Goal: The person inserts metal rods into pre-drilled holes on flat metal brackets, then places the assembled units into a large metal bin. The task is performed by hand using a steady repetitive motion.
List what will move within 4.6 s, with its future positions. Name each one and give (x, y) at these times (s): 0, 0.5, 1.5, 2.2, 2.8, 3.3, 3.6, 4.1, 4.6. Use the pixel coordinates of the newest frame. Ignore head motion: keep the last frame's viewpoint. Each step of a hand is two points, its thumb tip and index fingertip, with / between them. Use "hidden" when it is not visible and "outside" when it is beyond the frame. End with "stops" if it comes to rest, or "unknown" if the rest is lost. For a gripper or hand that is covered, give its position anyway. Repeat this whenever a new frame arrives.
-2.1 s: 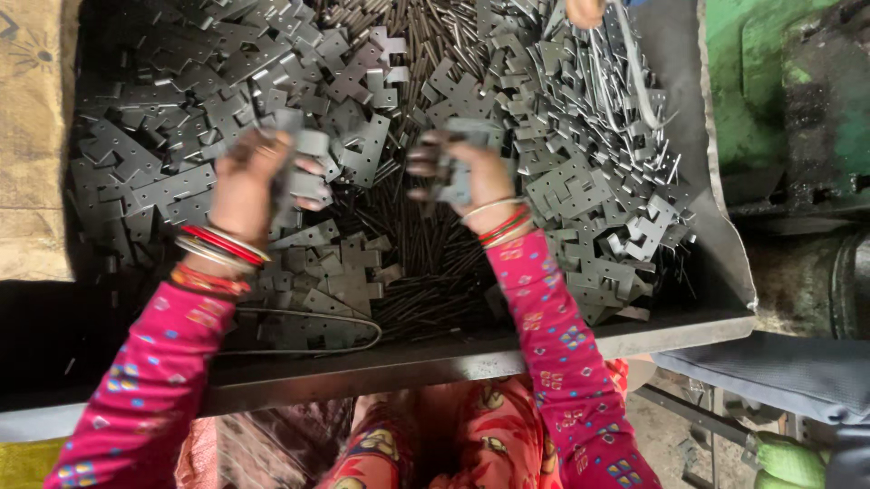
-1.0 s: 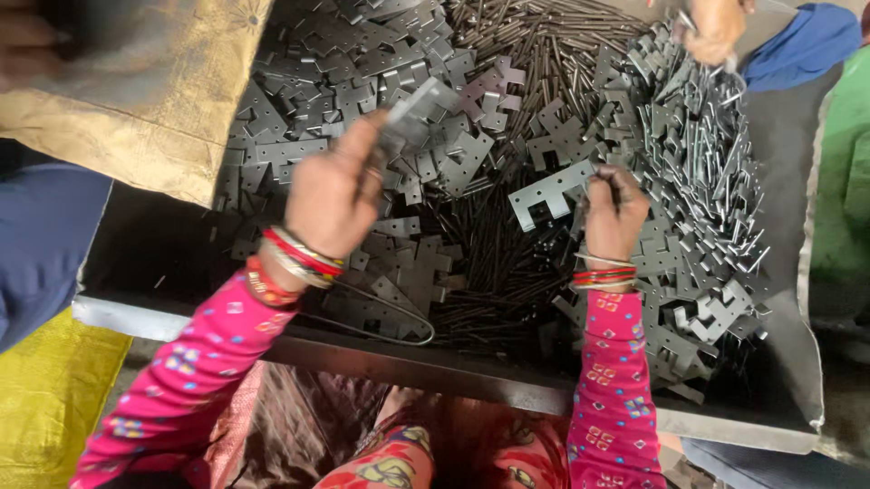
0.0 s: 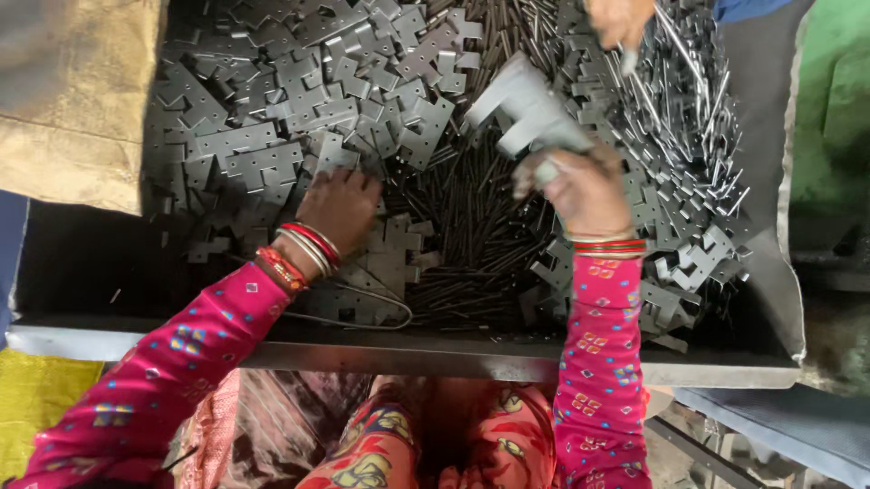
notched metal bracket: (527, 111) (556, 91) (442, 196) (535, 163) (396, 182) (404, 176) (210, 4) hidden hidden
notched metal bracket: hidden (368, 168) (378, 175) (364, 181) (390, 186) (398, 181) (204, 9) hidden hidden
notched metal bracket: hidden hidden hidden hidden hidden hidden (550, 190) (579, 169) (526, 197)
left hand: (374, 219)/(373, 194) (363, 157)/(353, 155) (383, 183)/(377, 182) (358, 158)/(365, 167) (385, 191)/(382, 165) (394, 182)/(390, 157) (186, 112)/(172, 48) (249, 142)/(241, 117) (390, 243)/(387, 224)
right hand: (547, 158)/(532, 152) (575, 141)/(567, 124) (432, 219)/(441, 207) (516, 146)/(503, 148) (456, 183)/(472, 157) (562, 220)/(575, 211) (581, 184)/(590, 187) (609, 186)/(611, 162) (505, 216)/(503, 205)

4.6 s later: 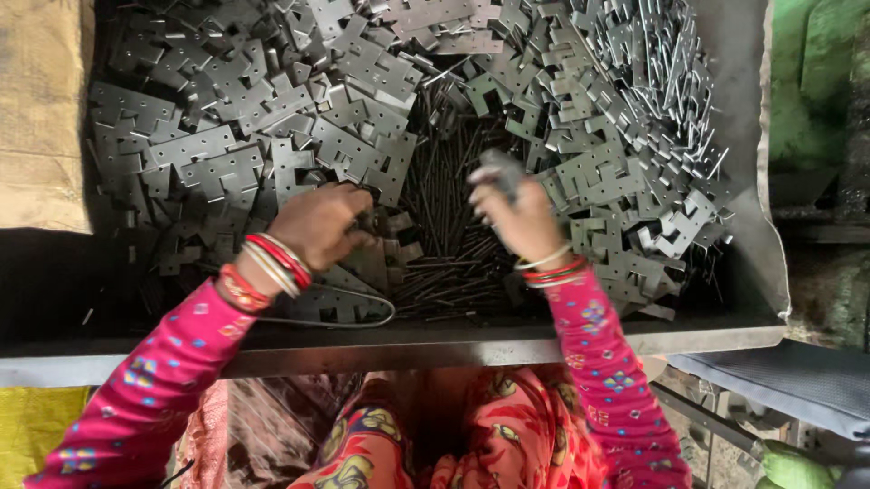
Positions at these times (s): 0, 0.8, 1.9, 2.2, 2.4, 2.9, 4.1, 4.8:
notched metal bracket: (500, 174) (582, 169) (374, 182) (410, 229) (419, 237) (416, 244) hidden hidden
notched metal bracket: hidden hidden hidden (517, 240) (505, 231) (558, 195) (466, 231) (445, 194)
notched metal bracket: hidden hidden hidden hidden hidden hidden (400, 180) (434, 206)
left hand: (363, 234)/(358, 215) (348, 178)/(342, 154) (373, 197)/(367, 177) (395, 238)/(399, 227) (396, 251)/(400, 240) (403, 239)/(402, 235) (386, 190)/(385, 180) (430, 243)/(414, 191)
right hand: (480, 196)/(477, 185) (576, 147)/(562, 147) (465, 183)/(462, 163) (496, 177)/(504, 166) (492, 235)/(513, 230) (600, 191)/(568, 179) (465, 260)/(471, 240) (451, 200)/(441, 178)

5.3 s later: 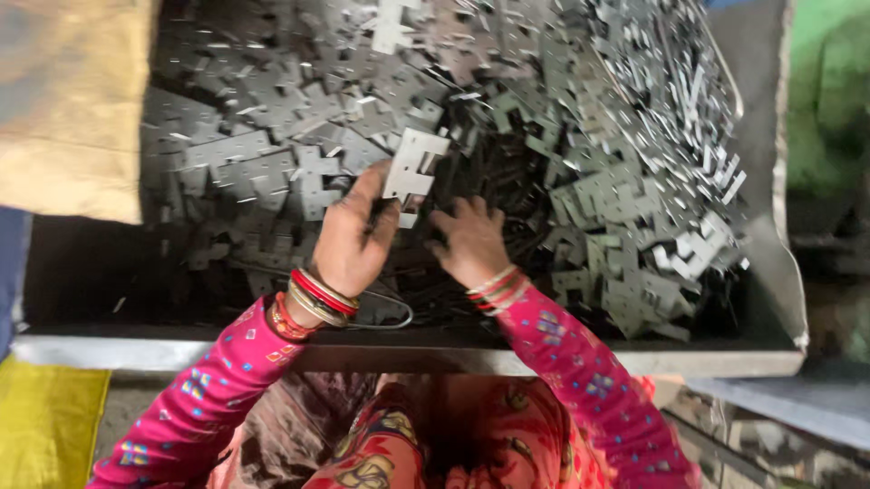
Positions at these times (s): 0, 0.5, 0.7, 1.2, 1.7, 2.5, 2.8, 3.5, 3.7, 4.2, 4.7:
notched metal bracket: hidden (496, 169) (480, 165) (513, 184) (411, 233) (427, 185) (424, 192) (424, 184) (419, 184) (416, 177) (413, 164)
notched metal bracket: hidden hidden hidden hidden hidden hidden hidden (519, 219) (513, 188) (553, 217) (423, 266)
left hand: (389, 201)/(392, 154) outside (37, 120)/(3, 79) (365, 164)/(379, 137) (365, 171)/(368, 139) (416, 202)/(423, 171) (411, 207)/(418, 178) (412, 205)/(412, 175) (406, 201)/(406, 168) (399, 195)/(405, 162) (397, 184)/(403, 146)
right hand: (431, 245)/(435, 220) (521, 169)/(518, 163) (512, 179)/(508, 161) (481, 198)/(476, 192) (415, 251)/(414, 236) (451, 212)/(476, 175) (546, 205)/(582, 174) (536, 194)/(541, 183) (557, 188)/(562, 182) (566, 175)/(535, 180) (435, 284)/(428, 260)

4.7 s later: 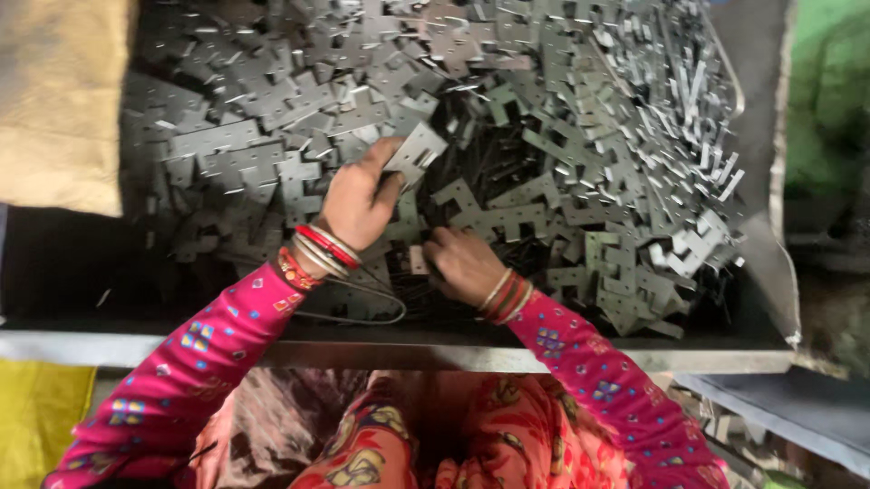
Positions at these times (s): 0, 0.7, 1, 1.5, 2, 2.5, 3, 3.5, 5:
notched metal bracket: (421, 258) (422, 257) (426, 257) (551, 202) (495, 222) (431, 192) (414, 185) (408, 183) (403, 185)
notched metal bracket: hidden hidden hidden (401, 191) (400, 179) (422, 197) (408, 190) (402, 188) (397, 188)
notched metal bracket: hidden hidden hidden hidden hidden hidden (453, 193) (514, 175) (565, 200)
thin metal rod: hidden hidden hidden (506, 234) (480, 232) hidden hidden hidden hidden
left hand: (398, 174)/(404, 135) outside (330, 183)/(341, 152) (399, 208)/(389, 175) (392, 189)/(390, 165) (416, 216)/(412, 183) (400, 200)/(407, 180) (397, 196)/(403, 174) (392, 193)/(400, 175)
right hand: (433, 277)/(427, 252) (435, 283)/(435, 255) (435, 285)/(437, 251) (536, 195)/(525, 188) (479, 214)/(463, 208) (455, 194)/(444, 179) (461, 229)/(470, 202) (519, 169)/(524, 158) (552, 194)/(536, 186)

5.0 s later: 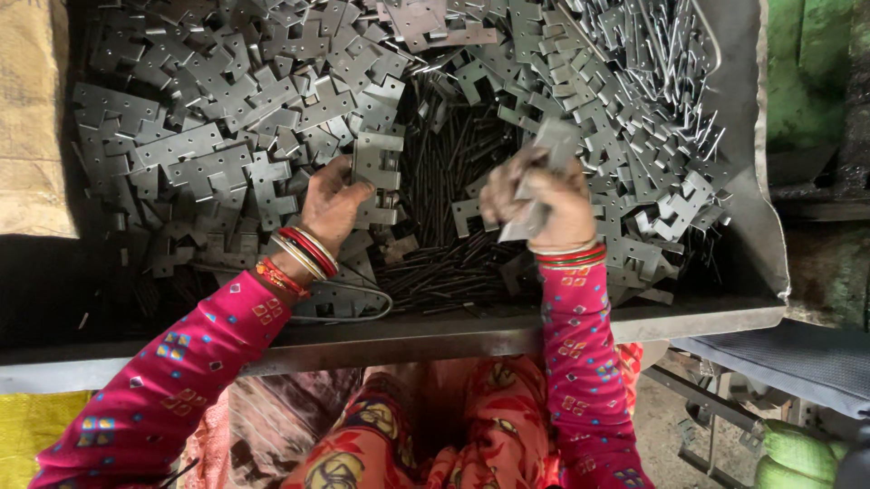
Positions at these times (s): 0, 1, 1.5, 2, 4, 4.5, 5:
notched metal bracket: (540, 179) (426, 240) (432, 242) (548, 167) hidden hidden hidden
notched metal bracket: hidden hidden hidden hidden (540, 175) (579, 129) (435, 198)
left hand: (369, 186)/(375, 166) outside (355, 205)/(352, 200) (400, 232)/(392, 205) (75, 61)/(75, 45) (403, 216)/(392, 182) (383, 171)/(373, 142)
right hand: (525, 174)/(509, 168) (435, 262)/(434, 247) (440, 264)/(447, 236) (522, 165)/(524, 154) (520, 187)/(546, 173) (604, 133)/(607, 124) (445, 215)/(434, 197)

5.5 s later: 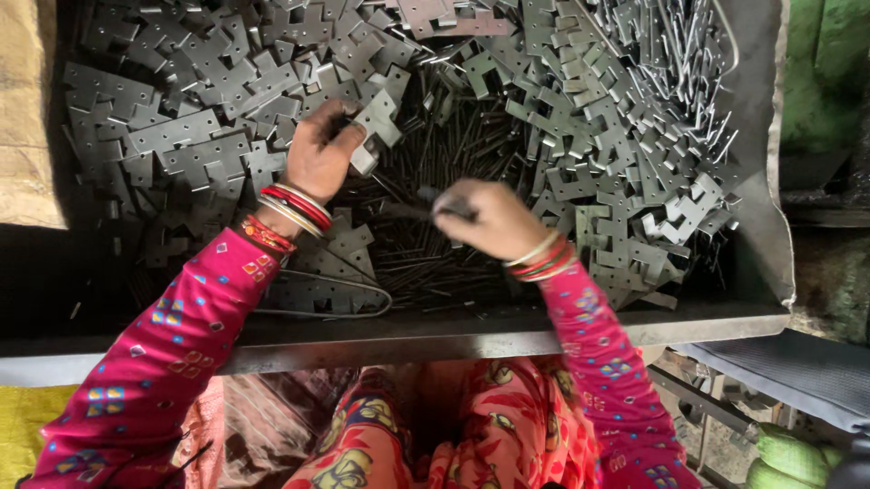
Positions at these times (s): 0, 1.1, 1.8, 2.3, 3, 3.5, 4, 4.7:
notched metal bracket: (442, 205) (409, 162) (316, 53) hidden hidden hidden hidden hidden
notched metal bracket: (372, 129) (403, 167) (311, 59) hidden hidden hidden hidden hidden
notched metal bracket: hidden (461, 223) (469, 165) (458, 176) (562, 166) (430, 175) (411, 170) (554, 110)
notched metal bracket: hidden hidden hidden hidden hidden hidden (365, 119) (389, 123)
left hand: (357, 128)/(360, 119) (400, 183)/(403, 164) (265, 114)/(264, 68) outside (378, 171)/(377, 119) (381, 126)/(386, 99) (336, 105)/(342, 71) (373, 133)/(372, 121)
right hand: (448, 223)/(444, 211) (481, 220)/(472, 192) (465, 172)/(482, 165) (456, 186)/(472, 178) (580, 142)/(553, 137) (419, 187)/(435, 168) (411, 195)/(426, 170) (545, 91)/(536, 96)

